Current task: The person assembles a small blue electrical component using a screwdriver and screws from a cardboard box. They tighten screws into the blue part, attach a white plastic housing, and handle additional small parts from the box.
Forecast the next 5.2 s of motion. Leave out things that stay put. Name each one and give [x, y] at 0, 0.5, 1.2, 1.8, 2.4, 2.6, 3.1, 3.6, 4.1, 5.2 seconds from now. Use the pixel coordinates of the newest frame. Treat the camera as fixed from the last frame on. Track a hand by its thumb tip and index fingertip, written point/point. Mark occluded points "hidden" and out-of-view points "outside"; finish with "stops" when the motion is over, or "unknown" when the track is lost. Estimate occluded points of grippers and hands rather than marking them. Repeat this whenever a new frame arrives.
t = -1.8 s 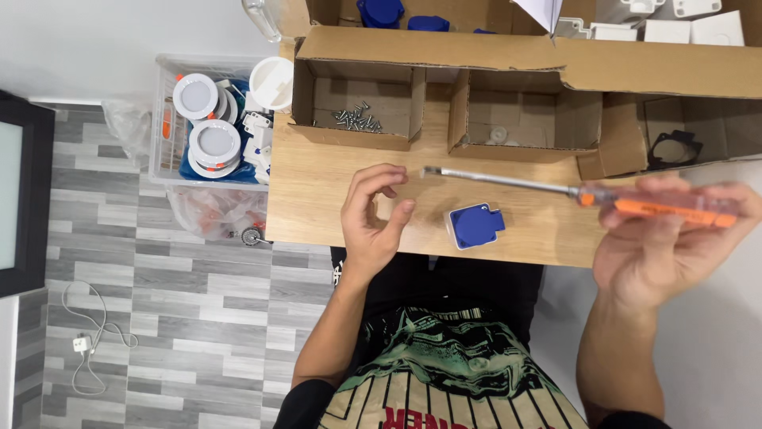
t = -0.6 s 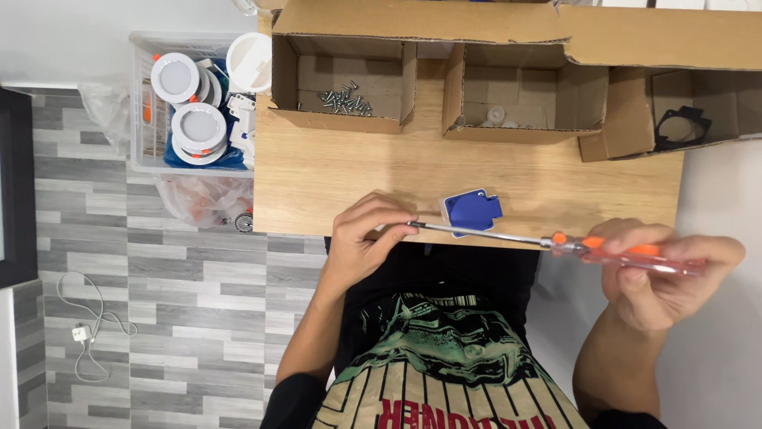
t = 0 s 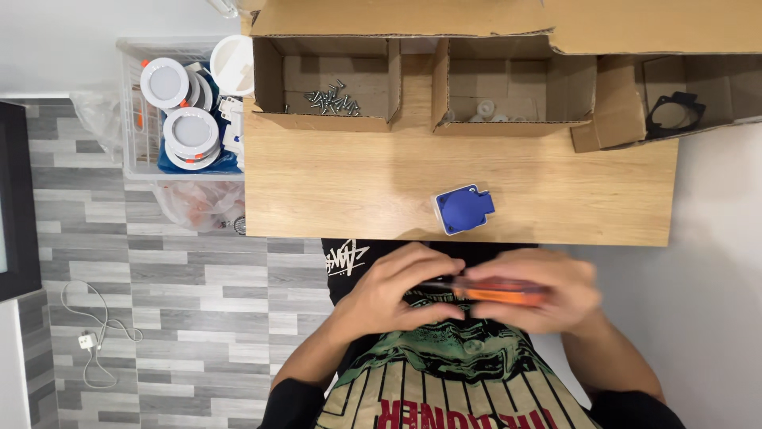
orange-handled screwdriver: [482, 290] [381, 287] [403, 190] [434, 179] [457, 147] [473, 192] [486, 195] [500, 198] [474, 160] [484, 194]
blue socket with white housing: [462, 210] [462, 210] [464, 209] [464, 209] [461, 209] [459, 194] [463, 211] [445, 196] [465, 212] hidden
left hand: [463, 323]/[466, 271] [405, 311]/[383, 270] [438, 216]/[383, 167] [450, 204]/[475, 145] [368, 158]/[453, 185] [430, 185]/[485, 221] [447, 148]/[436, 179] [451, 181]/[498, 222] [396, 160]/[447, 198] [438, 163]/[503, 208]
right hand: [473, 318]/[476, 291] [447, 255]/[474, 192] [450, 236]/[465, 190] [449, 238]/[466, 189] [450, 236]/[464, 189] [456, 234]/[465, 187] [453, 234]/[458, 193] [465, 227]/[468, 204] [452, 235]/[468, 188] [457, 229]/[463, 189]

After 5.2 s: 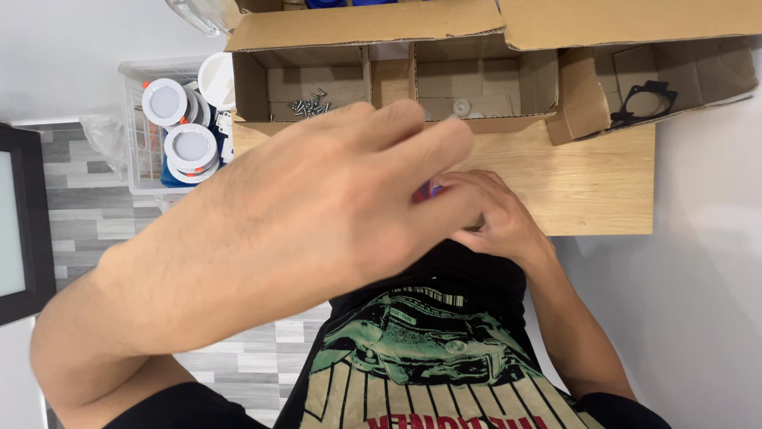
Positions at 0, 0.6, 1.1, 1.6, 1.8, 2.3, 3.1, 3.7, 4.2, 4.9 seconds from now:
orange-handled screwdriver: [426, 191] [429, 207] [430, 221] hidden hidden hidden [431, 177] [411, 213] [435, 176] [411, 181]
blue socket with white housing: hidden [447, 215] [452, 209] [448, 217] [454, 211] [438, 201] [444, 205] [449, 208] [443, 211] [437, 210]
left hand: [384, 165]/[443, 203] [469, 185]/[384, 180] [365, 193]/[465, 224] [478, 197]/[398, 155] [446, 199]/[411, 191] [411, 180]/[418, 221] [405, 173]/[453, 207] [413, 232]/[416, 198] [389, 189]/[503, 138] [418, 195]/[447, 146]

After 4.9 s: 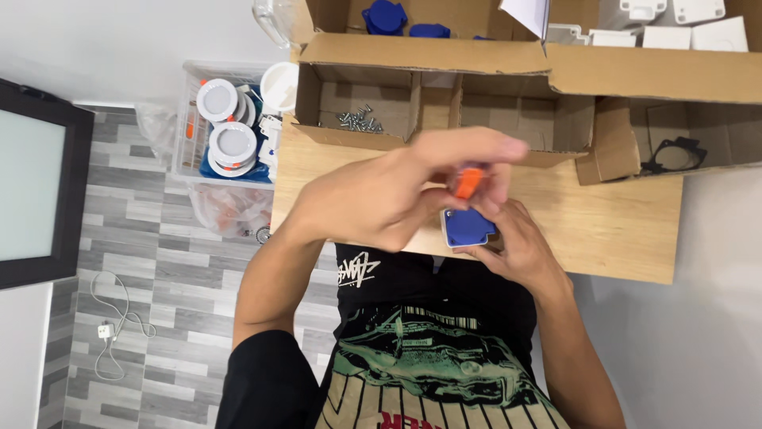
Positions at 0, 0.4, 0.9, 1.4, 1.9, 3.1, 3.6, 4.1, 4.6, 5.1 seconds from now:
orange-handled screwdriver: [468, 184] [255, 91] [299, 79] [308, 80] [275, 108] [381, 217] [382, 216] [391, 213] [477, 216] [592, 229]
small silver screw: [449, 214] [450, 213] [449, 212] [450, 209] [450, 210] [455, 239] [455, 239] [455, 239] [452, 237] [449, 235]
small silver screw: hidden hidden hidden hidden [401, 86] [519, 222] [521, 221] [520, 220] [566, 215] [547, 252]
left hand: [469, 199]/[510, 154] [282, 86]/[71, 48] [317, 89]/[250, 64] [334, 91]/[268, 53] [284, 109]/[150, 100] [362, 220]/[289, 204] [368, 219]/[293, 202] [385, 222]/[302, 199] [480, 249]/[416, 197] [493, 278]/[517, 237]
right hand: [460, 255]/[475, 204] [461, 258]/[472, 212] [462, 256]/[471, 210] [461, 251]/[471, 207] [459, 254]/[470, 206] [514, 227]/[521, 220] [511, 229]/[524, 221] [514, 222]/[518, 229] [519, 246]/[549, 192] [586, 252]/[595, 213]

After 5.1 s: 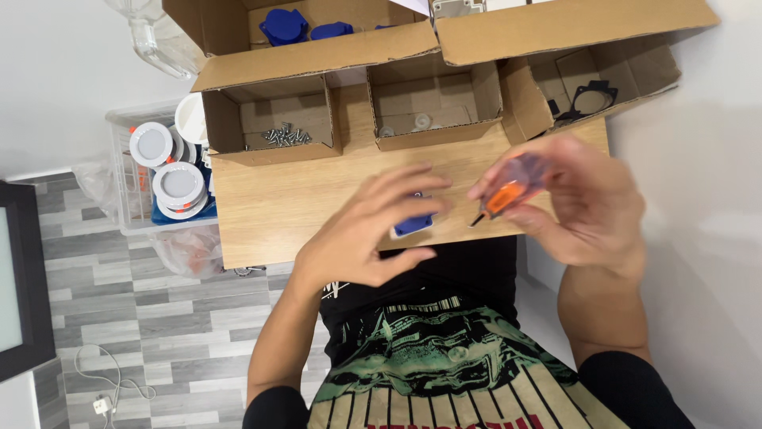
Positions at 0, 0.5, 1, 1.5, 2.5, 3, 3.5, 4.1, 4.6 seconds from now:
orange-handled screwdriver: [506, 193] [518, 170] [476, 163] [469, 180] [456, 178] [462, 161] [446, 170] [456, 167] [454, 179]
small silver screw: [472, 225] [426, 203] [416, 202] [416, 202] [420, 202] [421, 202] hidden hidden [416, 205]
left hand: [435, 262]/[449, 216] [433, 255]/[427, 196] [443, 250]/[417, 197] stops
right hand: [506, 216]/[503, 177] [539, 190]/[598, 128] [480, 195]/[503, 120] [418, 227]/[456, 135] [413, 238]/[440, 142] [424, 198]/[436, 129] [419, 211]/[404, 140] [388, 211]/[432, 133] [469, 199]/[425, 151]

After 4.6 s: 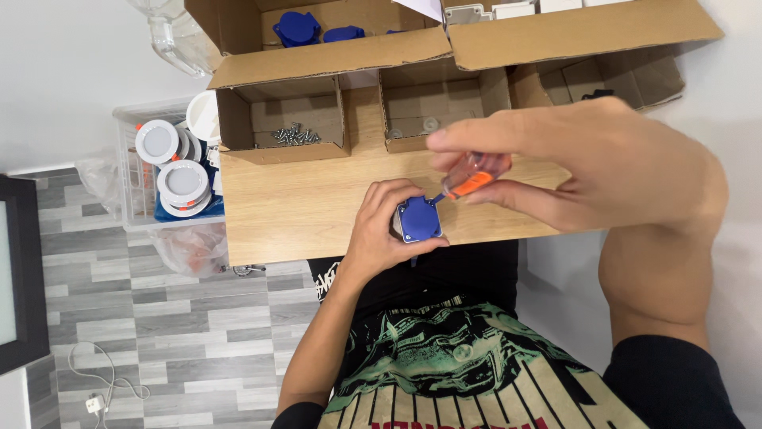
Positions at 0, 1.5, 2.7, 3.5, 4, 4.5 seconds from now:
orange-handled screwdriver: [469, 178] [469, 194] [452, 180] [475, 191] [454, 185] [479, 166]
right hand: [482, 198]/[443, 149] [482, 212]/[427, 182] [423, 213]/[440, 152] [459, 224]/[456, 171] [421, 203]/[441, 173] [529, 215]/[497, 163]

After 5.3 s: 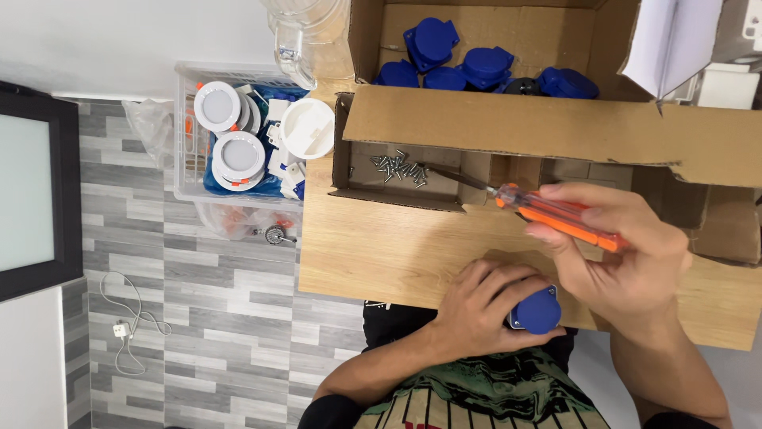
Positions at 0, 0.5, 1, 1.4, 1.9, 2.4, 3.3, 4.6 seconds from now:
orange-handled screwdriver: [530, 205] [673, 271] [713, 354] [690, 356] [682, 375] [737, 419] outside outside
small silver screw: [552, 290] [556, 297] stops
small silver screw: hidden [460, 194] [497, 280] [506, 315] [503, 327] [525, 378] [607, 397] [601, 397]
left hand: [570, 336]/[547, 284] [566, 368]/[541, 290] [522, 329]/[507, 309] [517, 327]/[512, 323] [508, 335]/[506, 326] [529, 394]/[527, 364] [549, 345]/[560, 322] [550, 345]/[560, 321]
right hand: [534, 240]/[578, 232] [726, 309]/outside outside [761, 404]/outside [748, 418]/outside outside outside [673, 414]/outside

